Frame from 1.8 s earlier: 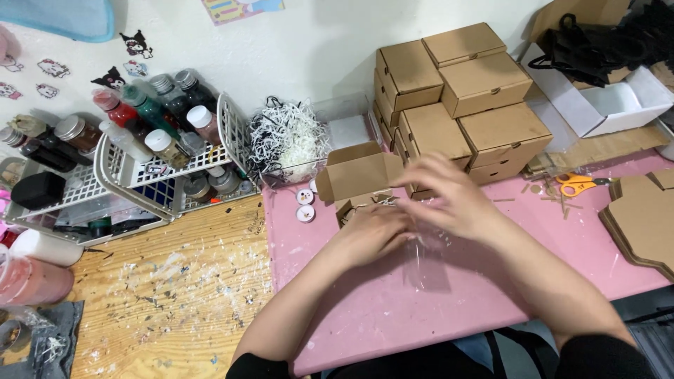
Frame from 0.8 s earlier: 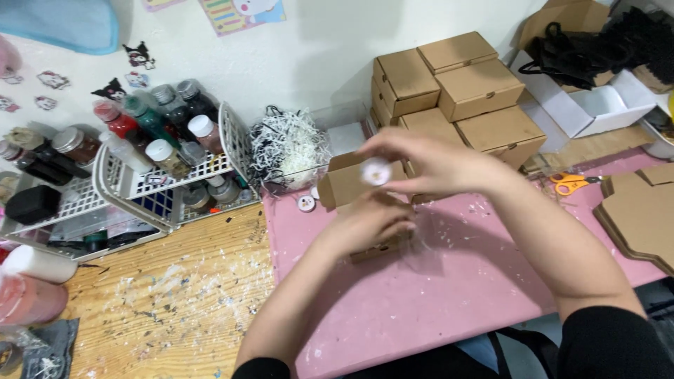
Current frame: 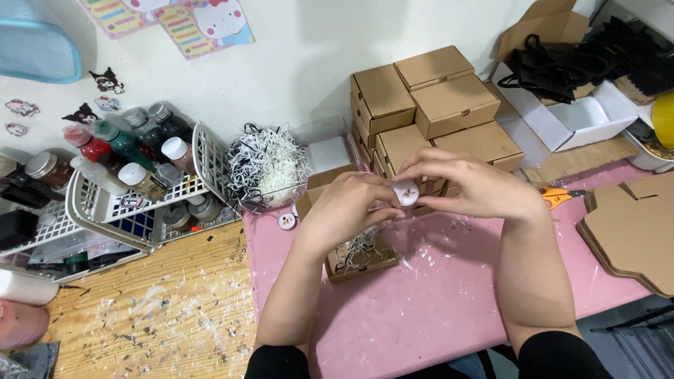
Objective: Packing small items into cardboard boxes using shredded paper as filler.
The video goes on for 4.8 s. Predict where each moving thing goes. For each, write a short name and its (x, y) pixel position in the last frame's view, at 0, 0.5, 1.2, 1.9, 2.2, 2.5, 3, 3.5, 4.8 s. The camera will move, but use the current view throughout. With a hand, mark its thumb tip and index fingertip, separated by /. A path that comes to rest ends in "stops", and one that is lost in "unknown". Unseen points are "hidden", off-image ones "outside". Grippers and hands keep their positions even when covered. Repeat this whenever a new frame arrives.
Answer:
round white badge: (404, 193) (398, 196) (384, 217) (377, 224) (365, 241) (370, 249) (370, 249) (371, 234) (377, 222)
small clear plastic bag: (402, 230) (395, 232) (387, 215) (363, 215) (353, 240) (356, 246) (353, 247) (355, 235) (360, 223)
small cardboard box with shredded paper: (356, 244) (356, 244) (356, 244) (356, 244) (356, 244) (346, 237) (344, 236) (346, 221) (356, 206)
left hand: (398, 219)/(397, 205) (398, 221)/(391, 211) (393, 201)/(386, 190) (343, 208)/(340, 186) (334, 246)/(332, 233) (341, 256)/(332, 235) (359, 285)/(296, 222) (360, 266)/(319, 211) (366, 254)/(319, 204)
right hand: (420, 205)/(397, 178) (413, 204)/(390, 181) (402, 195)/(389, 164) (397, 230)/(385, 209) (380, 227)/(370, 217) (379, 231)/(375, 220) (381, 238)/(383, 226) (392, 232)/(372, 210) (489, 147)/(536, 126)

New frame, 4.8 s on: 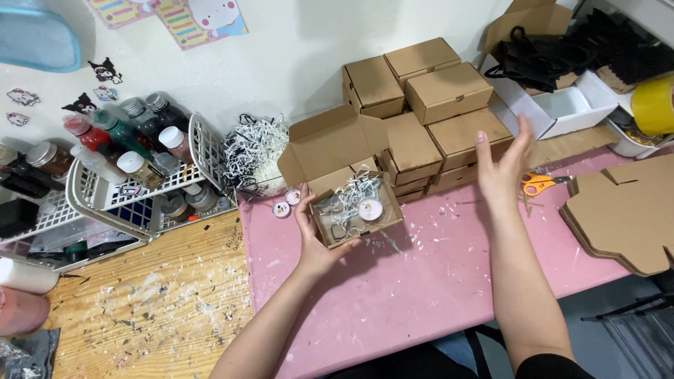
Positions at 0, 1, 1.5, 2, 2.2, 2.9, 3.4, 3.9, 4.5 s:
round white badge: (370, 210) (395, 202) (391, 204) hidden hidden hidden hidden hidden hidden
small clear plastic bag: (354, 211) (379, 203) (377, 207) hidden hidden hidden hidden hidden hidden
small cardboard box with shredded paper: (348, 189) (380, 193) (380, 196) (369, 197) (378, 204) (366, 200) (366, 200) (407, 160) (405, 133)
left hand: (360, 241)/(314, 193) (380, 231)/(315, 174) (380, 232)/(322, 171) (364, 228)/(323, 180) (373, 231)/(330, 193) (355, 224)/(336, 191) (359, 223)/(340, 206) (398, 191)/(375, 151) (369, 121)/(361, 92)
right hand: (479, 135)/(524, 114) (432, 191)/(413, 157) (426, 205)/(417, 159) (427, 202)/(412, 166) (436, 212)/(416, 178) (404, 208)/(398, 189) (383, 239)/(389, 206) (444, 210)/(475, 130) (393, 175)/(415, 133)

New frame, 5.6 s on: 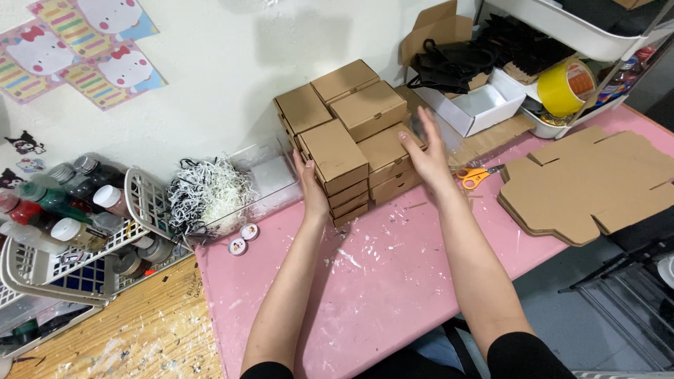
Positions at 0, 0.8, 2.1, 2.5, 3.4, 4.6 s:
flat die-cut cardboard box blank: (588, 179) (588, 179) (598, 176) (601, 180) (491, 218) (250, 207)
left hand: (308, 162)/(292, 148) (289, 168)/(290, 156) (443, 250)/(435, 226) (477, 223)/(452, 192) (409, 209)/(422, 205) (168, 260)/(214, 221)
right hand: (401, 134)/(423, 106) (404, 132)/(408, 113) (512, 204)/(525, 192) (516, 202)/(523, 197) (536, 210)/(581, 187) (332, 249)/(319, 246)

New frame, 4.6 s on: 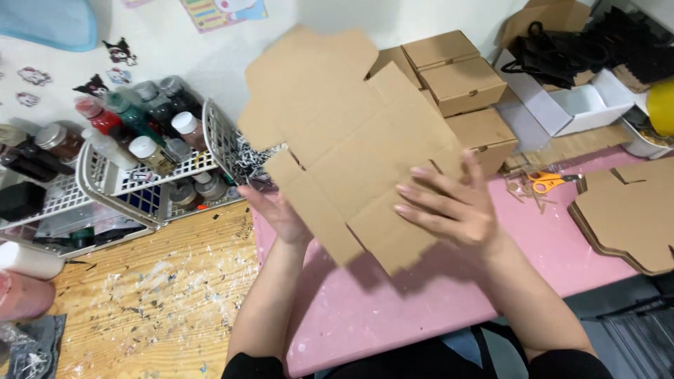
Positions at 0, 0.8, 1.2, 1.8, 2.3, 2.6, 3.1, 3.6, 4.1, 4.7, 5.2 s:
flat die-cut cardboard box blank: (353, 153) (365, 135) (368, 142) (373, 145) (386, 154) (395, 163) (389, 154) (348, 130) (337, 129) (291, 120) (298, 116)
left hand: (245, 190)/(293, 162) (321, 167)/(319, 151) (353, 204)/(352, 194) (331, 169)/(327, 152) (346, 170)/(341, 156) (351, 175)/(348, 160) (346, 171)/(343, 157) (317, 163)/(313, 151) (333, 183)/(323, 188) (282, 161)/(270, 150) (287, 159)/(277, 148)
right hand: (414, 215)/(404, 209) (479, 201)/(478, 150) (439, 187)/(441, 169) (455, 199)/(437, 165) (456, 181)/(436, 172) (468, 185)/(426, 179) (464, 173)/(425, 174) (428, 216)/(415, 197) (421, 195)/(415, 184) (372, 231)/(365, 206) (463, 224)/(454, 199)

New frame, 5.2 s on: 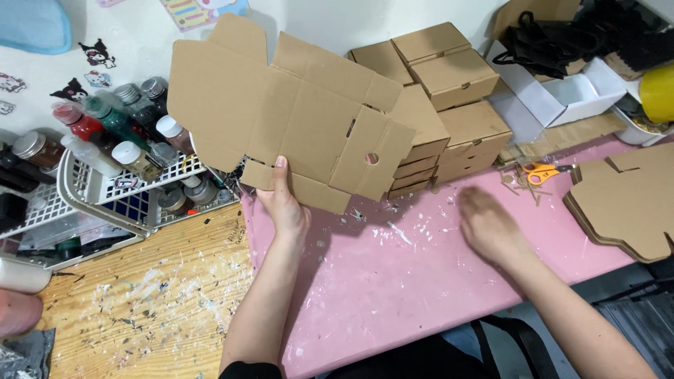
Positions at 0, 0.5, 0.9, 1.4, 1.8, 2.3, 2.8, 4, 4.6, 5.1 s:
flat die-cut cardboard box blank: (290, 118) (312, 125) (345, 128) (360, 136) (382, 155) (401, 160) (408, 165) (397, 180) (391, 171) (388, 174)
left hand: (281, 162)/(270, 151) (294, 165)/(285, 154) (337, 182)/(328, 171) (341, 182)/(340, 175) (345, 184)/(340, 167) (360, 186)/(361, 172) (366, 190)/(368, 176) (358, 185)/(359, 170) (354, 189)/(347, 162) (353, 192)/(346, 167)
right hand: (462, 221)/(452, 196) (477, 197)/(477, 186) (408, 230)/(392, 199) (413, 229)/(399, 201) (477, 207)/(472, 188) (443, 231)/(454, 186) (439, 227)/(436, 204) (471, 232)/(466, 179) (444, 160)/(441, 143) (471, 167)/(452, 185)

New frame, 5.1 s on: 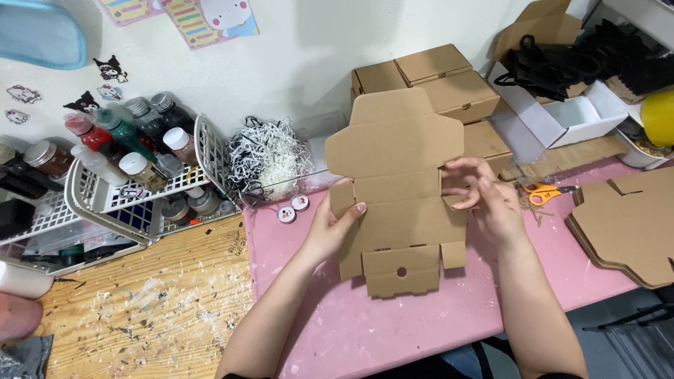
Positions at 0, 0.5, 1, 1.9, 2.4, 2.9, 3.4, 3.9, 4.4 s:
flat die-cut cardboard box blank: (397, 189) (406, 190) (390, 187) (395, 202) (394, 207) (387, 205) (366, 193) stops
left hand: (362, 206)/(355, 181) (365, 216)/(364, 193) (352, 206)/(343, 180) (319, 202)/(316, 164) (355, 288)/(339, 212) (376, 245)/(365, 212) (348, 225)/(323, 201) (364, 242)/(340, 198) (360, 245)/(331, 188)
right hand: (481, 184)/(462, 201) (453, 202)/(450, 194) (525, 166)/(532, 158) (470, 220)/(459, 155) (471, 216)/(455, 157) (419, 239)/(425, 178) (447, 292)/(456, 175) (410, 240)/(425, 201) (406, 230)/(408, 215)

